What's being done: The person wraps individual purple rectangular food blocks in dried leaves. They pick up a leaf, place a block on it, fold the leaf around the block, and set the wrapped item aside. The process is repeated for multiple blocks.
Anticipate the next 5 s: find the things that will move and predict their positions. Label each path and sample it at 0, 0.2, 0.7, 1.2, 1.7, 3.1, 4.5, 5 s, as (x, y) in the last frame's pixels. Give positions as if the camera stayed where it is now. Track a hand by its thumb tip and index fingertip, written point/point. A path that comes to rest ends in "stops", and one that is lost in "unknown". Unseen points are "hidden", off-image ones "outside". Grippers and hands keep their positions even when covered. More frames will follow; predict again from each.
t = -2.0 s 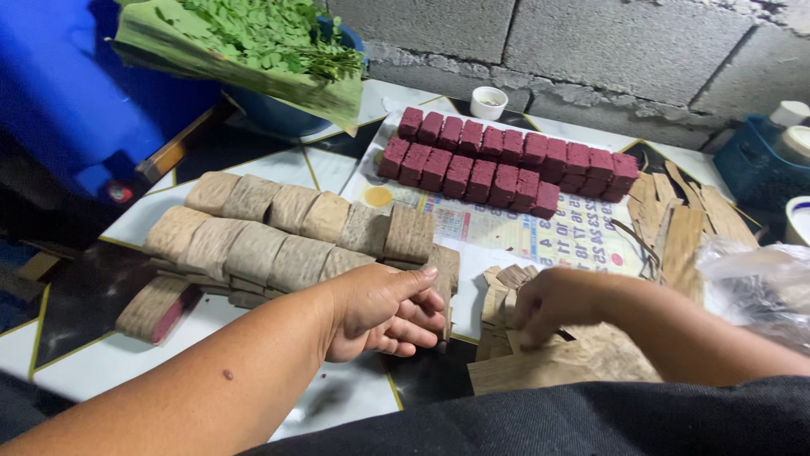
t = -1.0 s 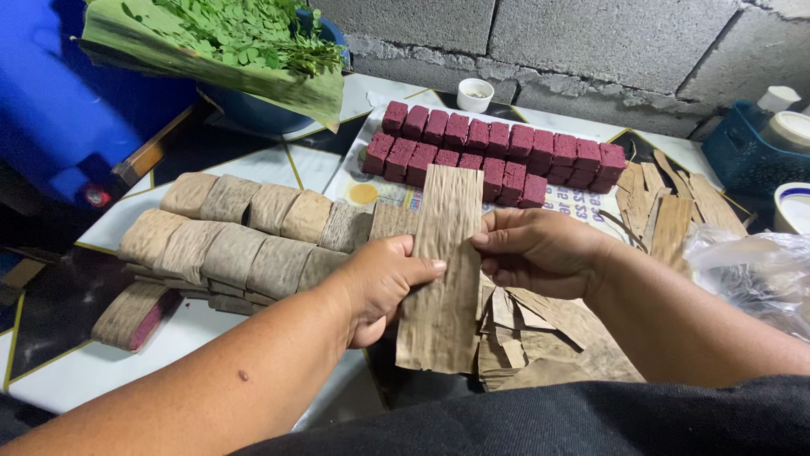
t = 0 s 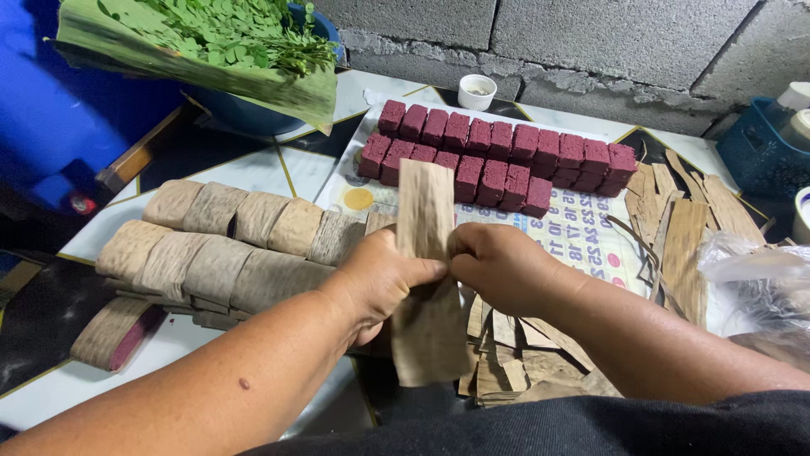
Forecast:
dried leaf wrapper, grey-tan: (427, 269) (433, 248) (422, 275) (422, 283) (421, 273) (324, 322) (281, 397) (430, 266)
purple food block: (537, 196) (537, 196) (537, 196) (537, 196) (546, 202) (353, 287) hidden hidden
thin torn leaf strip: hidden (476, 294) (647, 266) hidden hidden hidden hidden hidden
left hand: (443, 265)/(442, 246) (444, 267)/(443, 249) (430, 259)/(432, 253) (423, 263)/(441, 259) (414, 254)/(431, 252) (301, 187)/(405, 219) (363, 267)/(408, 283) (327, 238)/(365, 268)
right hand: (456, 264)/(456, 268) (484, 248)/(484, 255) (643, 242)/(661, 246) (545, 222)/(557, 175) (535, 230)/(555, 180) (402, 351)/(394, 319) (388, 364)/(371, 273) (468, 224)/(465, 222)

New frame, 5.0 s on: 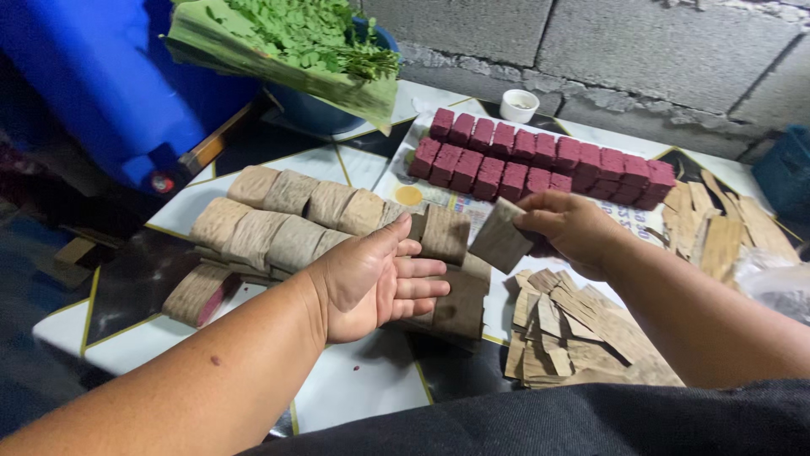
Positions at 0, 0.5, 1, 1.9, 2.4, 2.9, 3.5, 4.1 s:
dried leaf wrapper, grey-tan: (502, 237) (490, 263) (482, 263) (489, 257) hidden hidden hidden hidden
dried leaf wrapper, wrinkled tan: hidden hidden hidden (596, 309) (493, 243) (483, 266) (482, 269) (484, 259)
left hand: (402, 213)/(422, 249) (387, 216)/(410, 249) (386, 218)/(407, 250) (440, 219)/(458, 252) (465, 199)/(513, 264) (478, 258)/(490, 254) (477, 268)/(492, 256) (466, 211)/(502, 235)
right hand: (517, 216)/(512, 215) (490, 243)/(485, 245) (480, 240)/(496, 227) (583, 286)/(582, 280) (538, 226)/(528, 222) (565, 208)/(576, 168) (551, 216)/(563, 166) (539, 216)/(552, 162)

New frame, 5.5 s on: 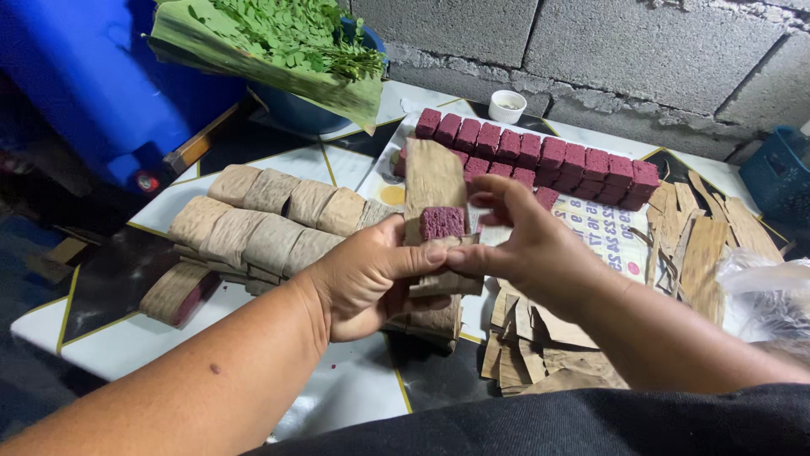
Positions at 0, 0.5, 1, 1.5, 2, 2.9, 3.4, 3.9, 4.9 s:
dried leaf wrapper, wrinkled tan: (438, 241) (435, 279) (433, 292) (431, 272) (320, 294) (219, 314) (214, 313) stops
left hand: (440, 247)/(455, 230) (439, 266)/(449, 252) (416, 269)/(446, 268) (409, 279)/(410, 270) (304, 296)/(307, 297) (214, 339)/(213, 339) (191, 329)/(172, 326) (190, 332)/(163, 304) (422, 345)/(426, 357)
right hand: (454, 262)/(476, 189) (451, 245)/(442, 239) (438, 348)/(428, 269) (450, 247)/(433, 254) (328, 310)/(317, 271) (226, 380)/(206, 341) (228, 368)/(216, 327) (231, 366)/(223, 325) (446, 273)/(456, 273)

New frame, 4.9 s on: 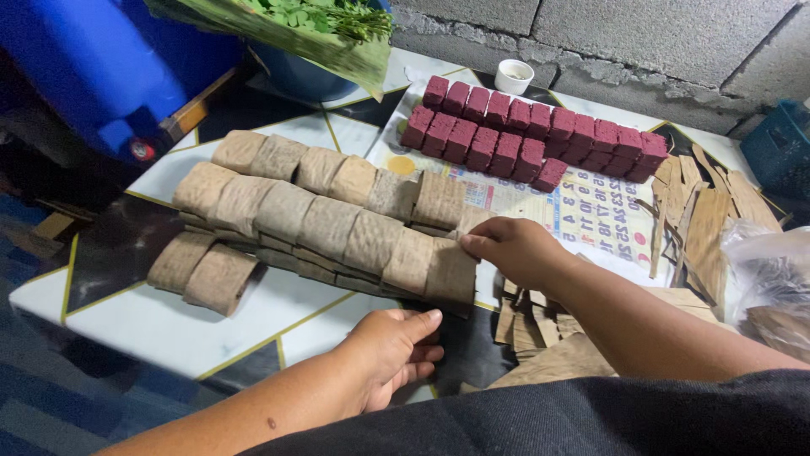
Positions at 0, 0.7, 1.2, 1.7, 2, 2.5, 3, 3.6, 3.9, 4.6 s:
leaf-wrapped block, tan: (452, 271) (450, 282) (447, 283) (449, 283) (456, 299) (447, 324) (372, 348) (270, 296) (268, 289) (282, 304)
leaf-wrapped block, streaked brown: (451, 301) hidden hidden hidden (472, 325) (464, 353) (386, 376) (286, 321) (282, 315) (291, 333)
leaf-wrapped block, pale grey: (451, 313) hidden hidden hidden hidden hidden (392, 387) (295, 331) (294, 325) (269, 291)
left hand: (437, 313)/(439, 326) (441, 296)/(447, 308) (437, 300)/(440, 308) (440, 303)/(445, 308) (447, 321)/(450, 322) (433, 341)/(439, 344) (354, 366)/(366, 366) (253, 320)/(268, 323) (254, 314)/(264, 322) (264, 332)/(271, 335)
right hand: (462, 242)/(469, 243) (470, 268)/(458, 272) (463, 271)/(474, 279) (459, 275)/(463, 253) (470, 294)/(475, 268) (459, 324)/(473, 306) (380, 348)/(408, 335) (272, 298)/(295, 274) (263, 291)/(284, 271) (279, 308)/(304, 295)

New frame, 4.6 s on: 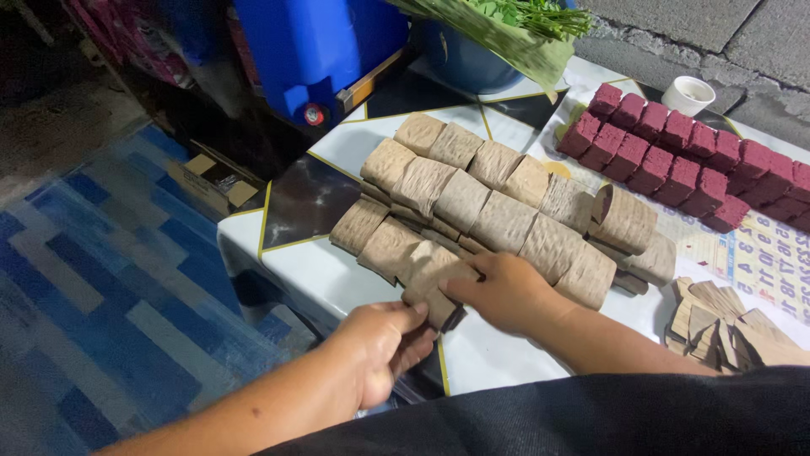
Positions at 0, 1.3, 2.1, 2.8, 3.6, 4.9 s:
dried leaf wrapper, grey-tan: (653, 258) (653, 258) (653, 258) (653, 258) (653, 258) (655, 292)
leaf-wrapped block, tan: (440, 285) (474, 296) (520, 348) (518, 328) (527, 328) (527, 328)
leaf-wrapped block, streaked brown: (449, 315) (475, 323) (473, 302) stops
leaf-wrapped block, beige: (632, 284) (632, 284) (632, 284) (632, 284) (632, 284) (636, 316)
left hand: (421, 308)/(424, 312) (459, 316)/(457, 320) (504, 366)/(500, 367) (506, 352)/(499, 345) (617, 359)/(606, 346) (708, 349)/(641, 316)
right hand: (449, 289)/(462, 281) (494, 313)/(493, 271) (539, 359)/(541, 324) (539, 392)/(519, 337) (664, 276)/(663, 267) (668, 284)/(660, 266)

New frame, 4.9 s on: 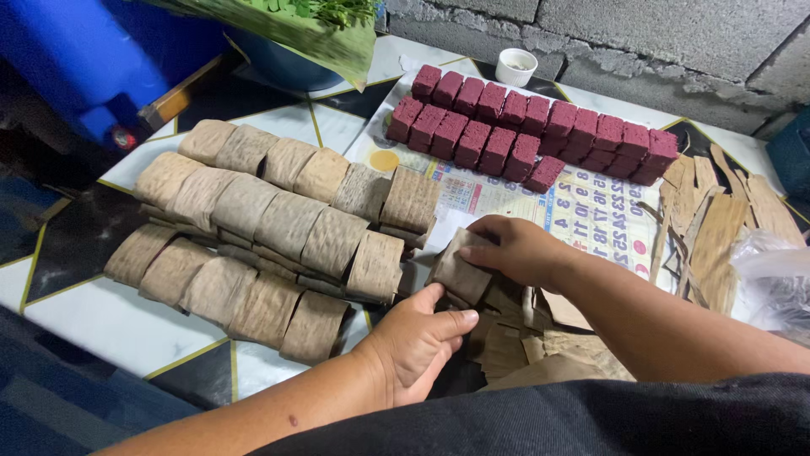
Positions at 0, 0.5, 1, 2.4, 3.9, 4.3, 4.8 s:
dried leaf wrapper, grey-tan: (463, 263) (476, 242) (342, 223) (137, 240) (172, 245) (178, 255) (175, 279)
leaf-wrapped block, beige: (453, 290) (445, 262) (314, 241) (124, 270) (153, 247) (131, 242) (125, 248)
left hand: (472, 314)/(452, 290) (433, 285)/(425, 249) (299, 257)/(289, 228) (117, 271)/(124, 249) (143, 272)/(135, 241) (126, 255)/(120, 255) (153, 297)/(163, 301)
right hand: (465, 254)/(470, 237) (494, 219)/(483, 215) (351, 197)/(352, 182) (120, 223)/(150, 217) (151, 231)/(182, 211) (157, 242)/(188, 220) (158, 268)/(190, 246)

